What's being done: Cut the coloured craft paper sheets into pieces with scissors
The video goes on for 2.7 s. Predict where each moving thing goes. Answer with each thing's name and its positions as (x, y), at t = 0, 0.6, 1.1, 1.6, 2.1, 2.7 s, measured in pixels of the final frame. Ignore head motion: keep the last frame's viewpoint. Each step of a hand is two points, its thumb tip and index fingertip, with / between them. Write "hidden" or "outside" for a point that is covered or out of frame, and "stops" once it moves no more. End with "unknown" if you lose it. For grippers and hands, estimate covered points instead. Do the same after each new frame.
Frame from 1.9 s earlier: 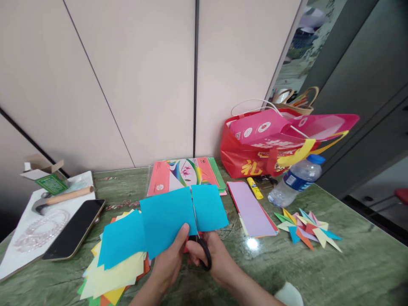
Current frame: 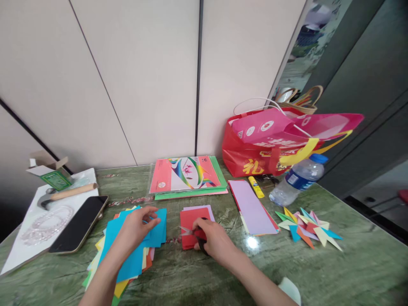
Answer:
black-handled scissors: (196, 235) (203, 226) (210, 256) (207, 256) (202, 233) (195, 246)
red paper sheet: (193, 224) (192, 228) (189, 227) (183, 221) (158, 197) (176, 204)
left hand: (161, 218)/(160, 212) (184, 221)/(183, 236) (165, 205)/(195, 225) (169, 213)/(173, 210) (166, 203)/(167, 205) (183, 213)/(184, 215)
right hand: (198, 246)/(193, 232) (203, 228)/(198, 222) (201, 247)/(200, 253) (204, 244)/(199, 251) (187, 243)/(189, 230) (182, 262)/(180, 249)

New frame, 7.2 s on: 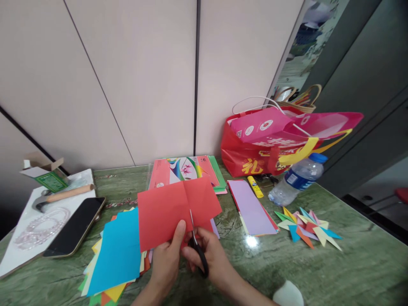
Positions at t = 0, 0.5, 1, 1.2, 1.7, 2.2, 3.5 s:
right hand: (181, 250)/(185, 244) (183, 255)/(185, 235) (184, 250)/(185, 229) (182, 253)/(185, 231) (183, 252)/(188, 231) (182, 249)/(187, 232) (185, 249)/(188, 242)

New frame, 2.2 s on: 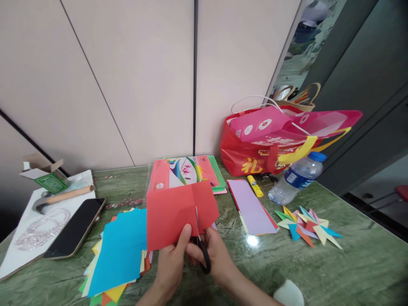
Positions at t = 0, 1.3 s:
right hand: (181, 250)/(187, 232) (185, 249)/(187, 242)

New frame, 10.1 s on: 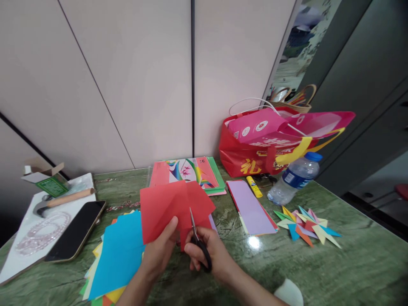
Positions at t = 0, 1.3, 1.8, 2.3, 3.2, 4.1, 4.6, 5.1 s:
black-handled scissors: (198, 240) (190, 251) (192, 240) (192, 238) (202, 258) (187, 258) (190, 249) (189, 249)
red paper sheet: (173, 209) (161, 200) (143, 226) (125, 252) (119, 252) stops
red paper sheet: (190, 231) (190, 231) (190, 231) (191, 226) (172, 233) (160, 204) (168, 208) (166, 210)
left hand: (175, 217)/(176, 208) (159, 208)/(156, 198) unknown
right hand: (183, 245)/(187, 247) (177, 272)/(181, 256) (196, 250)/(191, 236) (205, 243)/(191, 236) (199, 246)/(192, 250) (175, 293)/(173, 261) (178, 272)/(178, 252) (178, 274)/(177, 252)

